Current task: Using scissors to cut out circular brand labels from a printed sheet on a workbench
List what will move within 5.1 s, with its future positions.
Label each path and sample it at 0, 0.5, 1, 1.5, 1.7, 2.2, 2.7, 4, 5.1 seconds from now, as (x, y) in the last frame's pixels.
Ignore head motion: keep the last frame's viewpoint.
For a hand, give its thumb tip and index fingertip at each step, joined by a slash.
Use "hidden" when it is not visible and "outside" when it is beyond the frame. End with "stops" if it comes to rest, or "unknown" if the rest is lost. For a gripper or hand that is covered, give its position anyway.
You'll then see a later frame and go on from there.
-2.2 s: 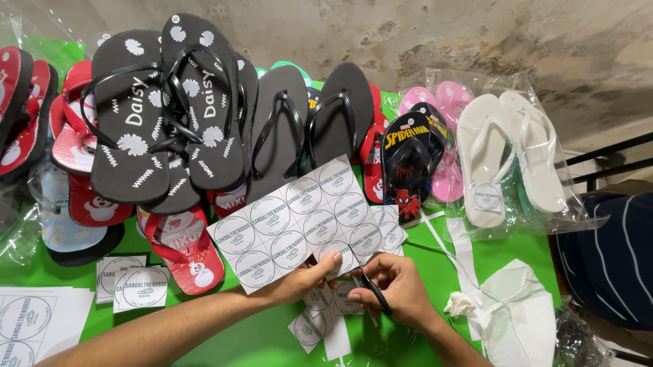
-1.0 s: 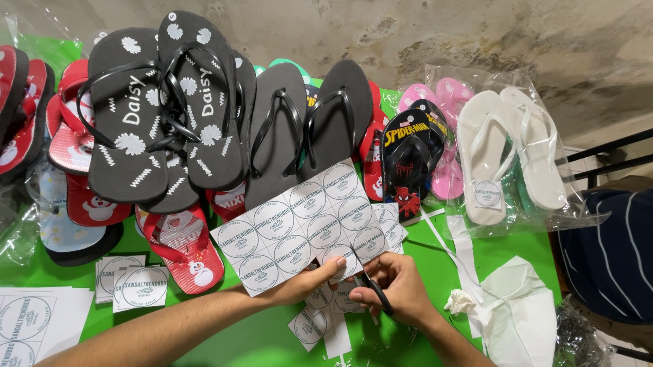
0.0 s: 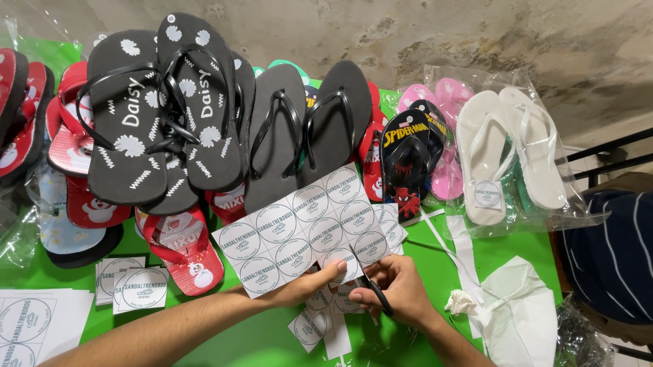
printed sheet of circular labels: (302, 230) (302, 231) (301, 230) (302, 231) (302, 231) (303, 232) (284, 228) (348, 245) (332, 239)
black-handled scissors: (367, 278) (367, 278) (367, 278) (366, 278) (366, 278) (368, 280) (369, 289) (432, 242) (387, 263)
left hand: (342, 263)/(354, 251) (341, 263)/(349, 269) (343, 262)/(341, 278) (344, 264)/(329, 286) (342, 264)/(347, 266) (342, 266)/(352, 250) (292, 237)/(325, 237) (315, 244)/(346, 254) (320, 240)/(302, 262)
right hand: (350, 296)/(361, 284) (348, 297)/(360, 284) (348, 296)/(362, 283) (349, 297)/(361, 286) (348, 297)/(359, 288) (348, 299)/(358, 287) (347, 305)/(360, 282) (408, 244)/(419, 233) (367, 271)/(377, 255)

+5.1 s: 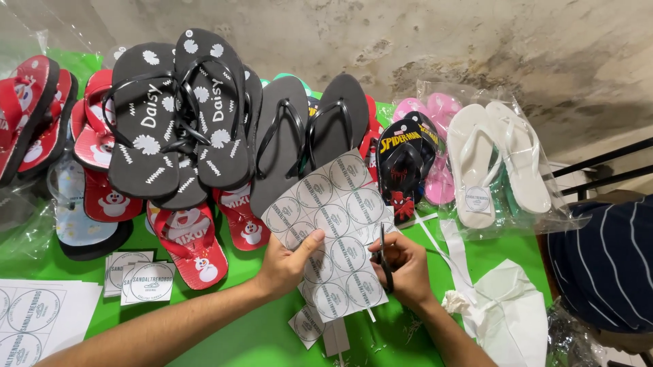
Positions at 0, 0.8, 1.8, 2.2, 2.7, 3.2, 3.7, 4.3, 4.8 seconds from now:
printed sheet of circular labels: (333, 232) (344, 245) stops
black-handled scissors: (384, 259) (384, 279) (382, 282) (382, 281) stops
left hand: (321, 233)/(304, 253) (337, 244)/(350, 238) (337, 242)/(350, 229) (337, 243)/(349, 227) (336, 243)/(348, 226) (336, 243)/(348, 225) (336, 243)/(346, 223) (336, 242)/(348, 224) (339, 244)/(351, 224)
right hand: (365, 266)/(374, 251) (358, 277)/(365, 264) (358, 279)/(361, 265) (357, 277)/(361, 266) (357, 281)/(360, 263) (359, 279)/(361, 264) (359, 279)/(359, 262) (358, 277)/(360, 262) (359, 282)/(361, 265)

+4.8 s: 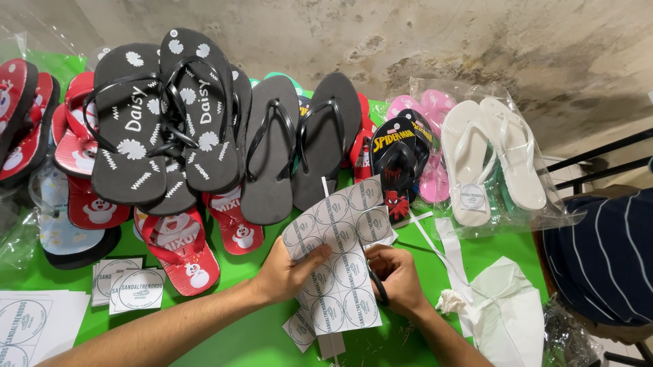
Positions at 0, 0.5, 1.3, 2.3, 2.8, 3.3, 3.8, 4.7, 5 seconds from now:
left hand: (330, 247)/(342, 226) (331, 249)/(343, 225) (330, 247)/(343, 224) (331, 246)/(347, 225) (335, 250)/(350, 234) (334, 252)/(348, 230) (332, 250)/(344, 232) (331, 249)/(338, 247) (331, 249)/(339, 242)

